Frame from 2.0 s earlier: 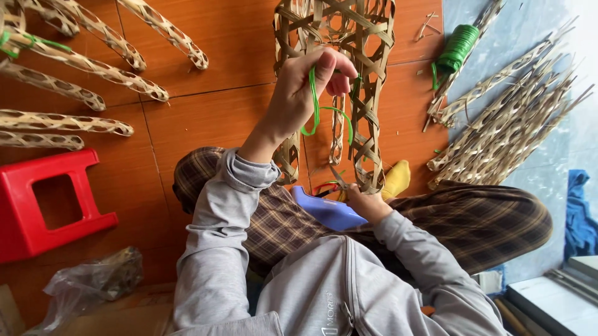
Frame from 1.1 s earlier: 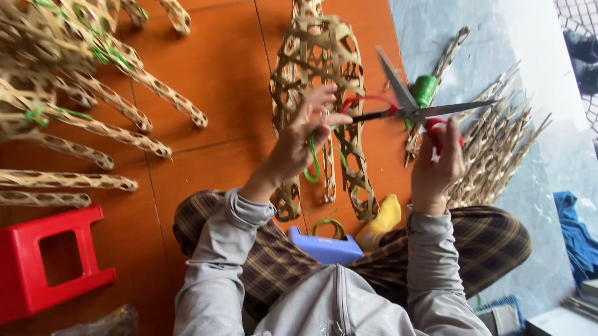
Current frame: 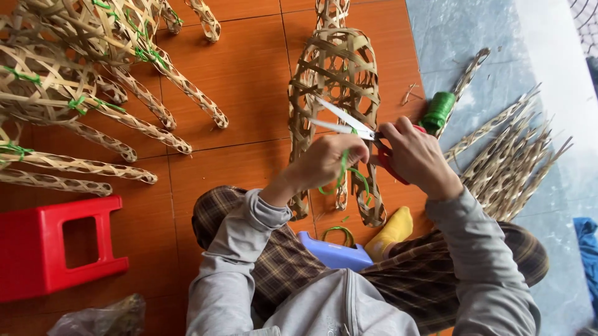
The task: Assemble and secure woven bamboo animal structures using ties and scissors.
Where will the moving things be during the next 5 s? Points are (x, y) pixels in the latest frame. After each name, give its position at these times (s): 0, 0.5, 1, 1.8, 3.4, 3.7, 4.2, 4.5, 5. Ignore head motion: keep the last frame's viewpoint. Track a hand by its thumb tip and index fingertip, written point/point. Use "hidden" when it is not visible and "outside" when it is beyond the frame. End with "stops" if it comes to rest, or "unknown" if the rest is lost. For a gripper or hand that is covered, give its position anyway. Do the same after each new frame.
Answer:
woven bamboo animal frame: (335, 84) (335, 84) (335, 84) (347, 77) (339, 80) (336, 63) (330, 74) (335, 71) (365, 93)
red-handled scissors: (376, 137) (382, 171) (396, 170) stops
green plastic tie strip: (343, 173) (342, 167) (342, 181) (390, 222) (354, 219) (350, 219) (379, 220) (418, 178) (384, 134)
left hand: (362, 147)/(362, 157) (350, 147)/(342, 161) (368, 172)/(372, 175) (339, 83)/(374, 63) (337, 85)/(343, 48) (338, 84)/(338, 47) (330, 69)/(334, 51) (336, 70)/(336, 52) (362, 113)/(359, 97)
right hand: (373, 156)/(385, 135) (381, 174)/(384, 172) (381, 175)/(378, 149) (366, 219)/(391, 190) (357, 203)/(357, 187) (357, 202)/(356, 189) (398, 189)/(372, 187) (420, 183)/(435, 161) (387, 136)/(386, 134)

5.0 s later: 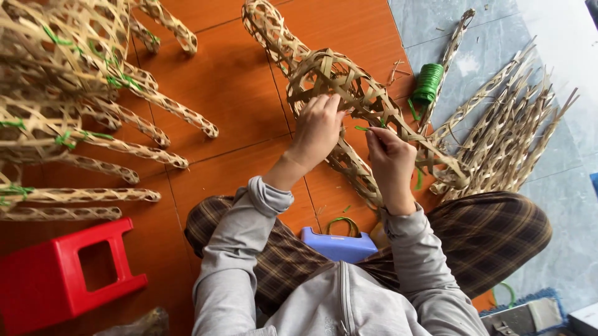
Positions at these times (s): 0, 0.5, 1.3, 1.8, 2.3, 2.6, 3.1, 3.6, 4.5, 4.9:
woven bamboo animal frame: (341, 93) (352, 104) (346, 104) (346, 103) (345, 102) (345, 100) (343, 104) (341, 104) (338, 106) (334, 106)
green plastic tie strip: (366, 131) (409, 168) (383, 157) (392, 169) (389, 158) (361, 137) (356, 135) (356, 133) (345, 134) (342, 138)
left hand: (344, 112)/(338, 97) (345, 115)/(350, 111) (348, 127)/(343, 111) (347, 122)/(341, 116) (340, 124)/(342, 118) (338, 122)/(339, 115) (344, 125)/(334, 118) (342, 123)/(334, 123) (342, 115)/(339, 131) (334, 108)/(334, 130)
right hand: (370, 133)/(369, 131) (367, 128)/(363, 128) (352, 134)/(345, 125) (349, 134)/(343, 126) (344, 141)/(345, 129) (360, 146)/(367, 130) (357, 137)/(352, 124) (357, 137)/(354, 129) (344, 136)/(340, 148) (337, 139)/(333, 148)

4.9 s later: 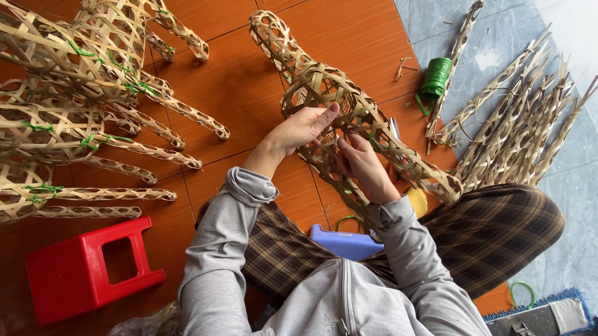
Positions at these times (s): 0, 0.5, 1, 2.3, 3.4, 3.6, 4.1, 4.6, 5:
woven bamboo animal frame: (336, 105) (328, 107) (330, 113) (321, 112) stops
green plastic tie strip: (344, 136) (338, 135) (345, 121) (332, 161) (343, 157) (343, 157) (328, 131) (314, 160) (323, 147)
left hand: (335, 107)/(337, 128) (335, 125)/(327, 112) (338, 133)/(342, 133) (350, 136)/(345, 136) (348, 130)/(347, 123) (347, 129)/(348, 121) (316, 118)/(311, 129) (334, 131)/(332, 137) (334, 122)/(326, 123)
right hand: (340, 137)/(337, 146) (338, 141)/(335, 141) (349, 157)/(354, 165) (349, 148)/(347, 134) (353, 131)/(352, 122) (355, 127)/(347, 113) (364, 132)/(369, 132) (355, 131)/(356, 136) (349, 169)/(351, 161)

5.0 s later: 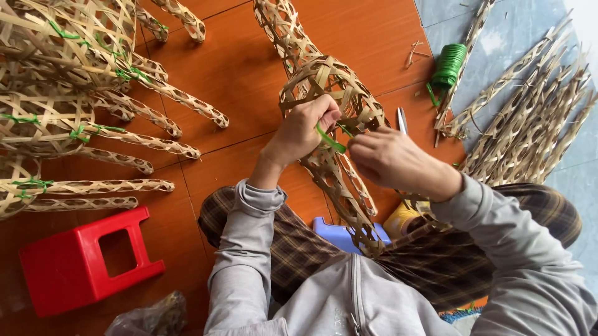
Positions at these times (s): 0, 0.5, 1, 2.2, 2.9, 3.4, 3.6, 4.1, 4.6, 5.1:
woven bamboo animal frame: (332, 101) (331, 96) (330, 94) (333, 104) (352, 105) (331, 67) (327, 55) (323, 67) (320, 75) (311, 85)
green plastic tie strip: (332, 141) (383, 103) (384, 93) (401, 86) (380, 67) stops
left hand: (341, 114)/(332, 114) (347, 121)/(347, 116) (347, 119)/(342, 82) (340, 121)/(342, 99) (322, 175)/(312, 168) (304, 131)/(287, 94) (319, 149)/(298, 113) (318, 140)/(295, 109) (341, 143)/(334, 131) (338, 140)/(333, 139)
right hand: (356, 162)/(358, 154) (355, 123)/(352, 115) (354, 122)/(353, 113) (350, 113)/(352, 108) (422, 115)/(442, 66) (355, 147)/(372, 111) (356, 138)/(373, 107) (361, 155)/(378, 126) (355, 157)/(367, 132) (393, 137)/(393, 135)

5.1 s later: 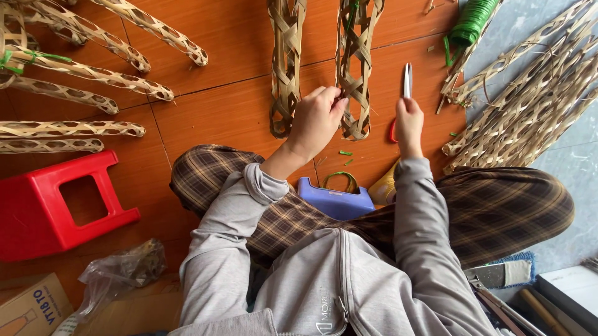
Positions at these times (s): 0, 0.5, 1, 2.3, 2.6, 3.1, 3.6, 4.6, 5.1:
woven bamboo animal frame: (325, 23) outside outside (333, 11) (320, 16) (325, 15) (326, 14) (330, 16) (332, 15)
red-handled scissors: (406, 103) (405, 123) (399, 88) (382, 145) stops
green plastic tie strip: (438, 8) (438, 8) outside (335, 112) (310, 117) hidden hidden hidden hidden
left hand: (346, 99)/(341, 97) (345, 113)/(329, 107) outside (338, 115)/(338, 109) (335, 118)/(336, 114) (324, 118)/(325, 119) (323, 118)/(324, 119) (331, 127)/(339, 118) (337, 128)/(338, 126)
right hand: (398, 99)/(398, 96) (386, 118)/(398, 115) (377, 96)/(391, 83) (376, 84)/(369, 71) (342, 122)/(338, 110) (365, 102)/(368, 105) (343, 112)/(349, 115) (344, 108)/(347, 115) (346, 110)/(345, 121)

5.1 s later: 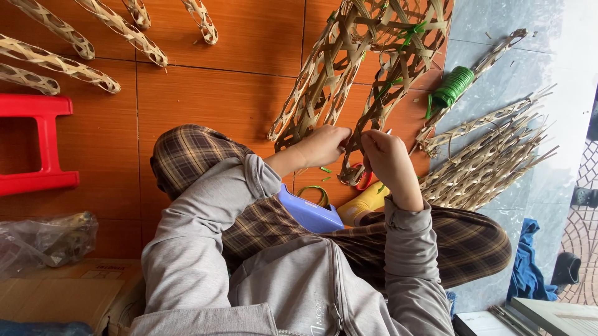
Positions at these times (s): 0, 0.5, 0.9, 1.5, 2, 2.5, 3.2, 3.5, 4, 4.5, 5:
woven bamboo animal frame: (378, 47) (371, 32) (379, 36) (379, 34) (380, 39) (385, 36) (386, 39) (389, 38) (382, 34) (385, 41) (385, 39)
green plastic tie strip: hidden (352, 136) (352, 138) (351, 142) (339, 143) (349, 143) (364, 143) (370, 143) (363, 146) (357, 149) (350, 152)
left hand: (342, 148)/(344, 146) (338, 138)/(336, 140) (346, 131)/(342, 137) (354, 145)/(351, 141) (357, 147)/(355, 143) (355, 144)/(357, 136) (346, 152)/(344, 152) (365, 148)/(356, 159) (345, 145)/(346, 141) (358, 156)/(354, 150) (358, 159)/(350, 153)
right hand: (364, 135)/(359, 145) (370, 137)/(370, 133) (361, 143)/(361, 140) (376, 151)/(376, 119) (369, 145)/(370, 139) (363, 146)/(362, 130) (382, 145)/(376, 135) (378, 144)/(381, 132) (352, 158)/(359, 152) (362, 171)/(357, 164) (369, 168)/(368, 163)

